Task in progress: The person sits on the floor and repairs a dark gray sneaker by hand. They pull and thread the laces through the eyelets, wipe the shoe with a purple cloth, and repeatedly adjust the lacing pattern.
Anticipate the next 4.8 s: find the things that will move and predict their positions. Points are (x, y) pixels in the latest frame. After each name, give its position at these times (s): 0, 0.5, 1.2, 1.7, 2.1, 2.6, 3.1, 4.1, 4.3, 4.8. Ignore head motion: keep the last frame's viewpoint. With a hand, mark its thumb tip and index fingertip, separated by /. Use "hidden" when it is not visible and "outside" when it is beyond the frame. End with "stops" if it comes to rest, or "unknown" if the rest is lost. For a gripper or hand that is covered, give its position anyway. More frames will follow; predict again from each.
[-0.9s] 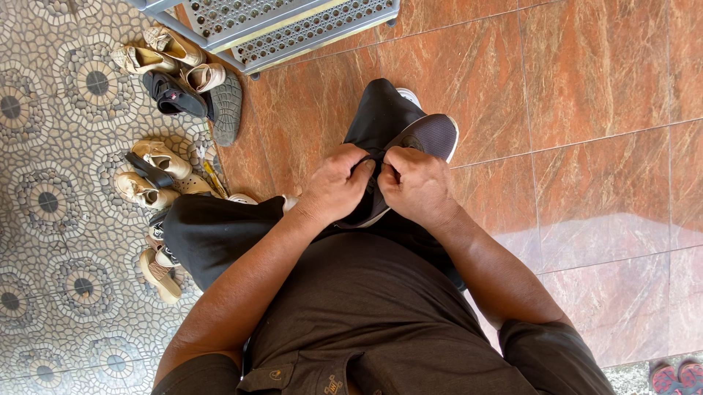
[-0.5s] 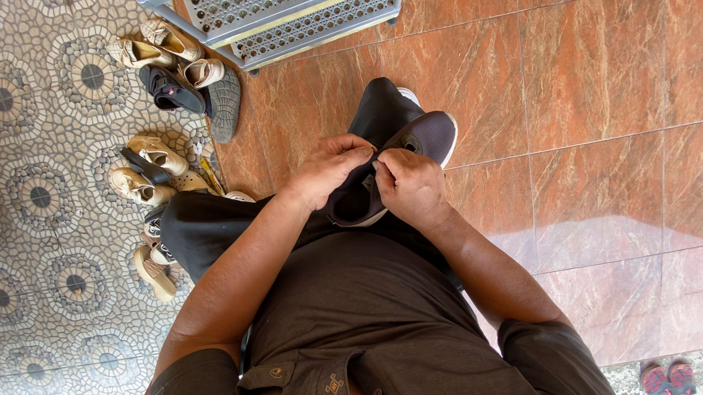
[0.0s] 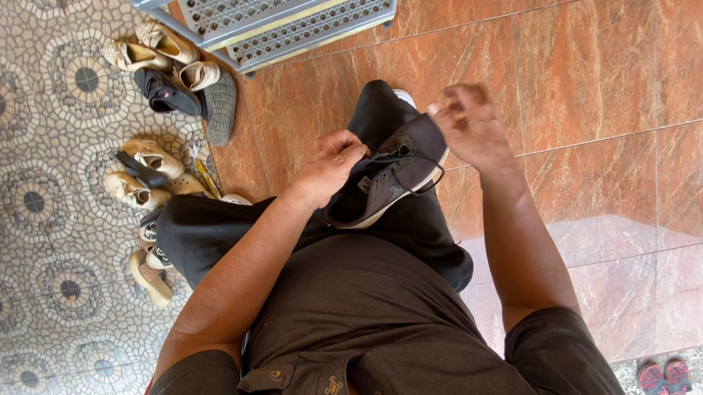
dark gray sneaker: (388, 173) (395, 177) (392, 168) (369, 172) (371, 178) (379, 177) (377, 176) (365, 178) stops
black shoelace: (404, 165) (325, 148) (386, 165) (377, 168) (371, 162) (447, 110) (479, 106) (363, 173) (366, 174) (367, 177)
left hand: (365, 149)/(365, 157) (181, 93)/(177, 96) (335, 193)/(339, 190) (354, 200)/(357, 191) (364, 204)/(366, 195) (352, 194)/(357, 185) (348, 191)/(352, 187) (360, 187)/(363, 178) (358, 187)/(362, 179) (366, 188)/(364, 180)
right hand: (432, 110)/(439, 96) (425, 140)/(433, 125) (427, 140)/(438, 126) (402, 139)/(409, 121) (371, 152)/(372, 153) outside outside/(645, 1) (367, 163)/(371, 165) (373, 161)/(376, 162) (381, 167)/(380, 172)

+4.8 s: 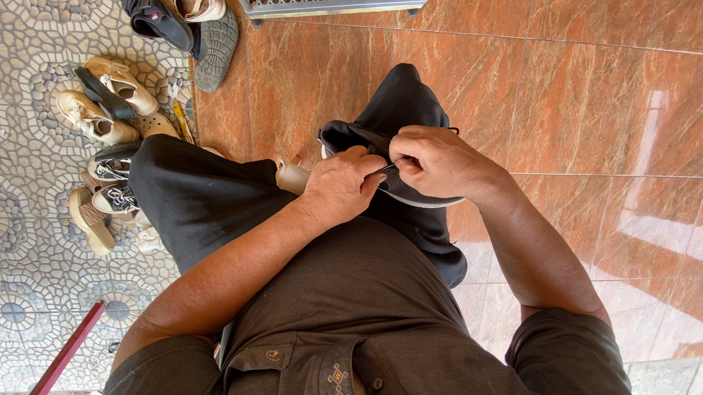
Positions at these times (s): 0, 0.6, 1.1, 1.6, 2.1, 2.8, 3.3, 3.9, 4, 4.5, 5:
dark gray sneaker: (388, 167) (392, 169) (393, 169) (398, 171) (395, 157) (397, 156) (404, 153) (396, 158) (397, 156) (392, 162) (391, 163)
black shoelace: (390, 167) (391, 167) (393, 168) (403, 176) (382, 165) (402, 154) (514, 219) (407, 156) (406, 150) (399, 151) (398, 154)
left hand: (383, 177)/(382, 169) (383, 182)/(385, 173) (383, 182)/(385, 173) (383, 180)/(383, 174) (379, 172)/(376, 169) (381, 168)/(383, 171) (383, 168)/(386, 165) (381, 177)/(385, 173) (359, 166)/(362, 158) (368, 147)/(372, 142) (366, 144)/(371, 144)
right hand: (407, 160)/(405, 165) (410, 157)/(410, 166) (406, 161)/(407, 167) (401, 165)/(397, 168) (388, 178)/(386, 156) (451, 166)/(443, 166) outside (441, 136)/(437, 126) (429, 132)/(422, 122) (418, 141)/(410, 137) (411, 142)/(408, 144)

